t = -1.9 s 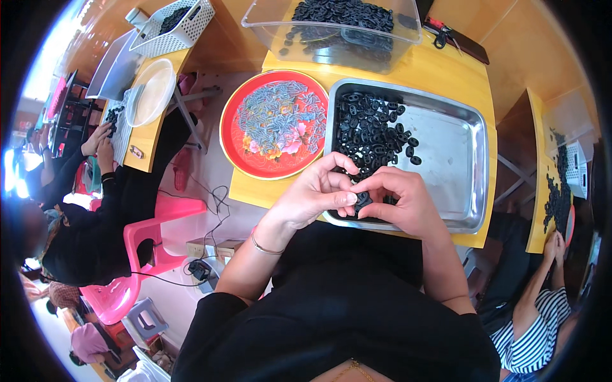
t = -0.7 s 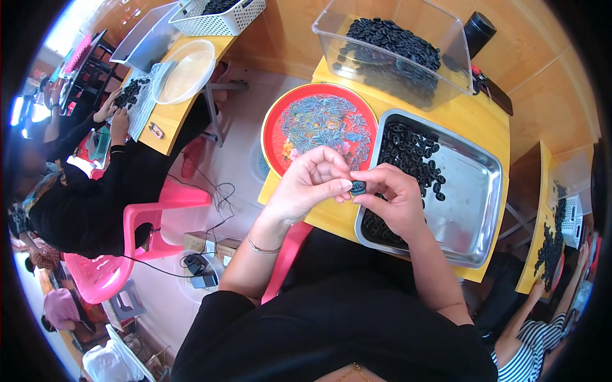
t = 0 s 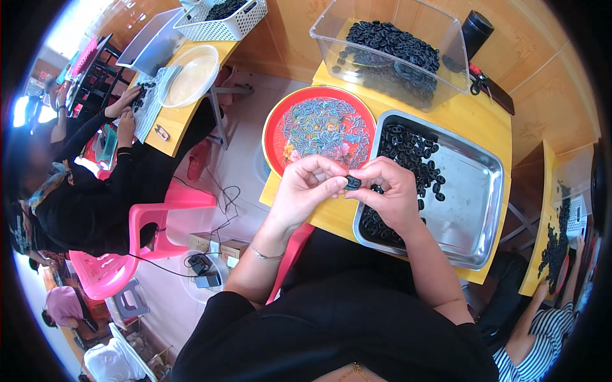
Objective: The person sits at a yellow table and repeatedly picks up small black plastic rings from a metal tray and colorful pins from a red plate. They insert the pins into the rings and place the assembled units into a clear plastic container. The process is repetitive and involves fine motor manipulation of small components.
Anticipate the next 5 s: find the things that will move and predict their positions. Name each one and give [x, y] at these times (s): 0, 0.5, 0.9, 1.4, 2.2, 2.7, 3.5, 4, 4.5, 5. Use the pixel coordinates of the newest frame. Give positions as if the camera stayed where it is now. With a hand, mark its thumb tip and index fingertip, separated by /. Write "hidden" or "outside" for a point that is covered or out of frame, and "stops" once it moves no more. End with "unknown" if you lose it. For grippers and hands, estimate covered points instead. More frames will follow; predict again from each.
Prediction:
black oval plastic buckle: [352, 182] [367, 189] [452, 42] hidden hidden hidden hidden hidden hidden hidden
left hand: [343, 182]/[341, 174] [357, 186]/[358, 181] [336, 155]/[339, 149] [336, 152]/[341, 148] [343, 170]/[345, 165] [344, 159]/[338, 161] [347, 160]/[350, 157] [345, 163]/[346, 161] [336, 157]/[332, 155] [329, 164]/[332, 159]
right hand: [348, 195]/[354, 176] [365, 199]/[369, 182] [457, 56]/[466, 38] [457, 201]/[457, 193] [443, 216]/[442, 209] [435, 215]/[434, 209] [451, 213]/[450, 207] [453, 212]/[453, 206] [431, 215]/[431, 208] [417, 194]/[422, 186]

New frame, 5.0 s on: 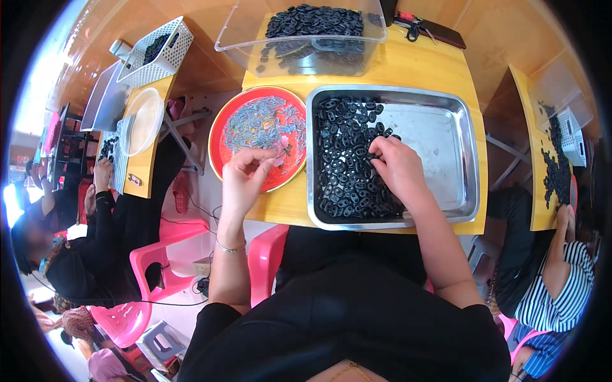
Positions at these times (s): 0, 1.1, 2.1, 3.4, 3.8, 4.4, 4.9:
black plastic ring: hidden [360, 185] [355, 184] [367, 190] [425, 172] [377, 191] [367, 192]
small metal pin: [279, 155] [353, 185] hidden hidden hidden hidden hidden
left hand: [270, 161]/[271, 156] [349, 189]/[340, 156] [350, 193]/[344, 168] [356, 195]/[359, 193] [368, 191]/[374, 184] [359, 196]/[365, 180] [348, 193]/[353, 183]
right hand: [375, 162]/[376, 151] [366, 190]/[360, 169] [364, 189]/[364, 171] [373, 194]/[372, 182] [426, 176]/[425, 166] [384, 196]/[383, 184] [373, 196]/[372, 187]

